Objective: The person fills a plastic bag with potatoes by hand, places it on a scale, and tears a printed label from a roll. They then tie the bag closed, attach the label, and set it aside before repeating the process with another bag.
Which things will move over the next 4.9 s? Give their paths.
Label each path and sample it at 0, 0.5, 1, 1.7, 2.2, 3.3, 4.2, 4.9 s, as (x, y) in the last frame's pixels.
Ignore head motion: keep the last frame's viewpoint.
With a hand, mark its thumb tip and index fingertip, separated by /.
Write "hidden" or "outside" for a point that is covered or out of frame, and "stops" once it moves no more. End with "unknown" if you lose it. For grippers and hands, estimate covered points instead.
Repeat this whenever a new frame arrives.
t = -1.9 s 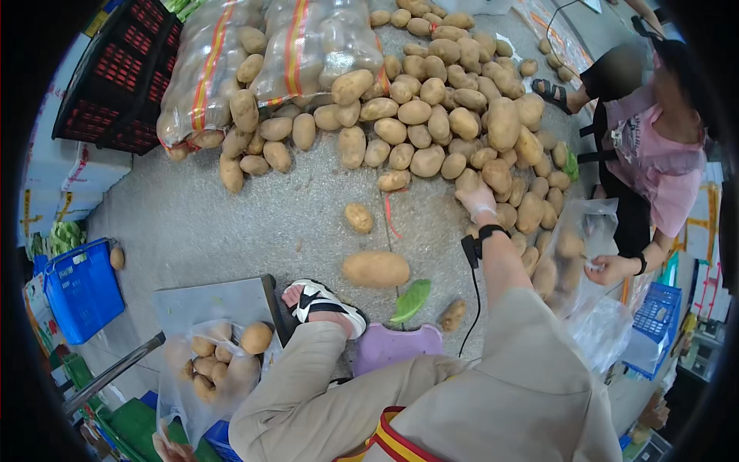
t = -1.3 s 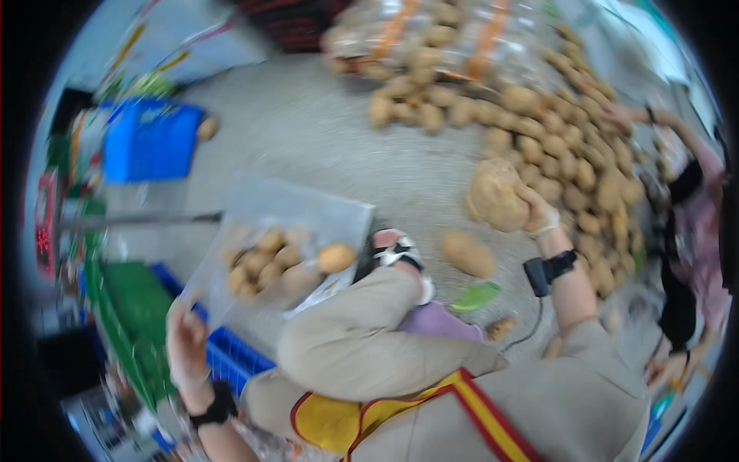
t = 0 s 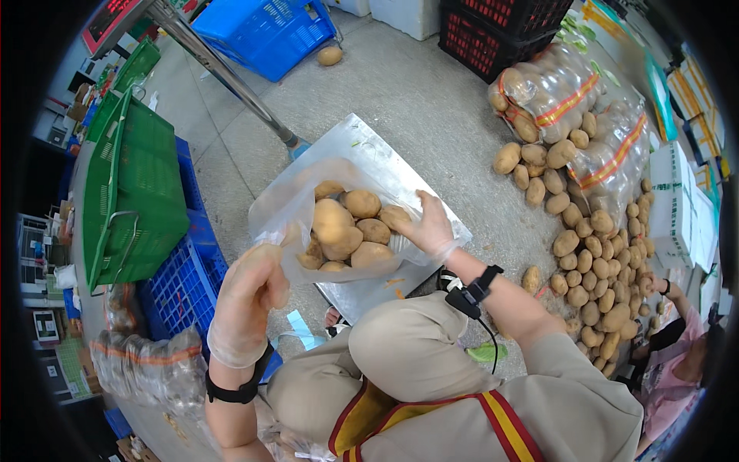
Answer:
clear plastic bag of potatoes: (341, 229) (322, 225) (328, 266) (353, 244) (365, 246) (366, 238) (342, 213) (342, 213)
strip of printed labels: (301, 329) (301, 329) (301, 329) (301, 329) (301, 329) (269, 322) (349, 345) (400, 319)
handful of potatoes: (335, 228) (304, 230) hidden hidden hidden hidden hidden hidden
small oval potato: (396, 217) (377, 218) hidden hidden hidden hidden hidden hidden
left hand: (268, 253)/(273, 285) (186, 228)/(210, 239) (204, 229)/(235, 224) (278, 234)/(294, 232) (255, 271)/(259, 263) (260, 332)/(258, 324) (314, 423)/(311, 387) (335, 426)/(341, 415)
right hand: (398, 220)/(421, 189) (435, 183)/(423, 189) (445, 175)/(426, 168) (408, 179)/(402, 171) (451, 168)/(457, 154) (458, 167)/(451, 157) (375, 336)/(348, 312) (532, 145)/(513, 116)

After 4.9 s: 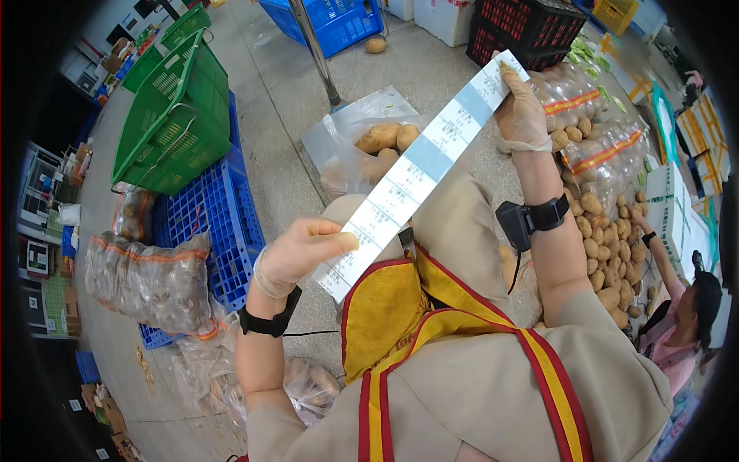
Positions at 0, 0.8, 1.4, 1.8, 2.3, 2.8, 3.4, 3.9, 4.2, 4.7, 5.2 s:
strip of printed labels: (423, 165) (435, 156) (445, 154) (459, 151) (460, 151) (465, 151) (468, 150) (451, 149) (453, 147) (457, 148) (464, 149)
left hand: (354, 242)/(358, 246) (341, 230)/(350, 238) (349, 217)/(358, 224) (357, 214)/(365, 222) (354, 212)/(362, 224) (354, 215)/(361, 226) (353, 214)/(361, 226) (359, 202)/(369, 214) stops
right hand: (505, 67)/(497, 58) (524, 71)/(520, 63) (541, 74)/(535, 64) (557, 80)/(550, 68) (563, 79)/(555, 65) (566, 81)/(559, 66) (569, 81)/(560, 67) (569, 77)/(563, 66) (571, 79)/(564, 68) (573, 80)/(565, 68) (575, 81)/(570, 70)

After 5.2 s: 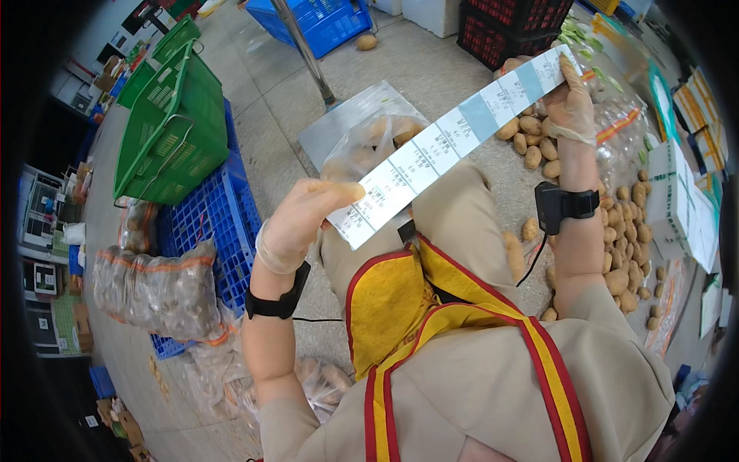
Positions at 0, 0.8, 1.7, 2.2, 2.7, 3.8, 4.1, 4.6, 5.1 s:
strip of printed labels: (455, 133) (457, 131) (455, 121) (458, 118) (453, 123) (434, 123) (433, 125) (433, 127) (425, 140)
left hand: (354, 192)/(367, 202) (352, 192)/(362, 206) (307, 236)/(312, 222) (299, 222)/(308, 233) (295, 241)/(299, 237) (276, 243)/(292, 256) (274, 243)/(290, 253) (276, 244)/(293, 256) (280, 247)/(289, 264)
right hand: (564, 58)/(558, 48) (558, 61)/(551, 49) (559, 66)/(544, 61) (565, 68)/(554, 62) (543, 68)/(537, 57) (539, 58)/(529, 60) (536, 58)/(527, 58) (542, 58)/(530, 58) (545, 62)/(536, 59)

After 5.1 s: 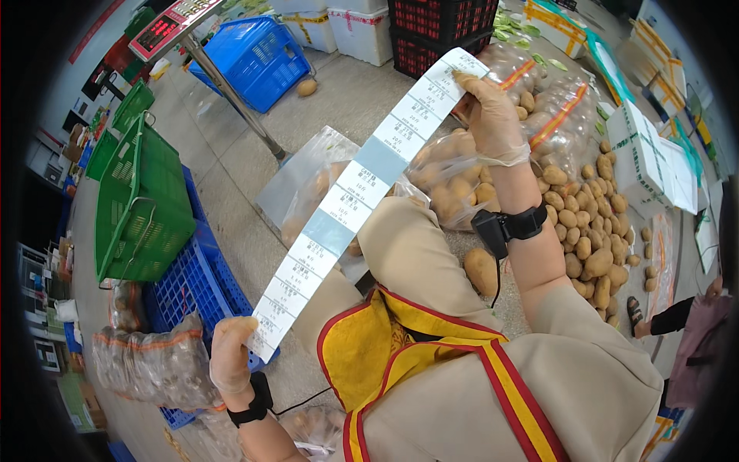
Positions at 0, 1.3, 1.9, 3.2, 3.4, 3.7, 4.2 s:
clear plastic bag of potatoes: (318, 194) (318, 194) (409, 182) (405, 151) (415, 118) (386, 70) (353, 160)
strip of printed labels: (350, 202) (288, 376) hidden hidden hidden hidden hidden
large oblong potato: hidden hidden hidden (548, 260) (545, 238) (382, 181) hidden
left hand: (247, 322)/(259, 336) (260, 399)/(254, 396) (323, 195)/(310, 195) (272, 205)/(278, 218) (278, 193)/(284, 202) (273, 180)/(282, 189) (316, 203)/(318, 211)
right hand: (464, 77)/(454, 77) (456, 156)/(446, 160) (513, 300)/(514, 300) (555, 258)/(553, 257) (557, 241)/(542, 228) (390, 193)/(377, 164) (424, 224)/(419, 226)

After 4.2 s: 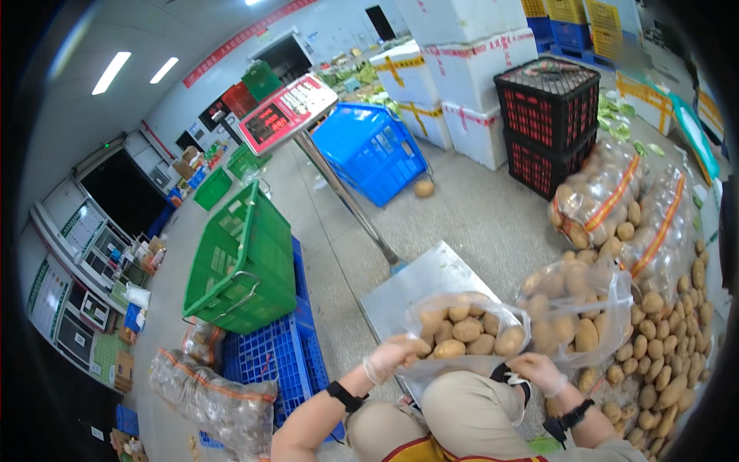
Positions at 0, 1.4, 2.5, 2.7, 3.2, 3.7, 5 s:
clear plastic bag of potatoes: (462, 333) (481, 333) (461, 332) (459, 331) (503, 348) (488, 334) (459, 325)
handful of potatoes: hidden (620, 420) (521, 352) (450, 337) hidden hidden hidden
yellow-brown potato: hidden hidden hidden hidden (611, 430) (607, 421) (442, 329)
left hand: (419, 340)/(419, 346) (391, 362)/(395, 361) (421, 351)/(426, 358) (409, 336)/(419, 340) (394, 329)/(403, 335) (369, 311)/(378, 315) (408, 326)/(410, 338)
right hand: (517, 367)/(512, 366) (616, 422)/(619, 419) (536, 356)/(525, 342) (468, 343)/(463, 323) (538, 452)/(539, 453) (614, 416)/(614, 418) (449, 339)/(446, 318)

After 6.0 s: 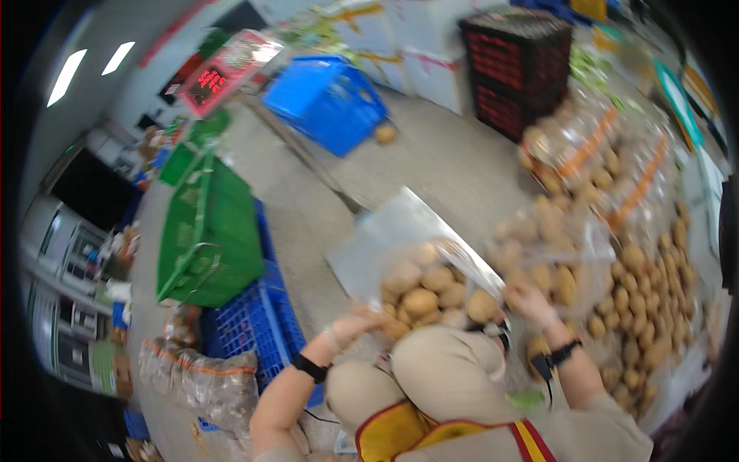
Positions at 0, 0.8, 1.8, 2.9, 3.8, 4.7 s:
clear plastic bag of potatoes: (433, 296) (440, 290) (370, 282) (419, 261) (400, 294) (407, 282)
left hand: (383, 316)/(390, 317) (371, 312)/(375, 314) (273, 241)/(273, 256) (448, 216)/(455, 222) (391, 247)/(390, 257) (400, 288)/(394, 286)
right hand: (507, 291)/(506, 296) (478, 285)/(476, 283) (469, 213)/(451, 212) unknown

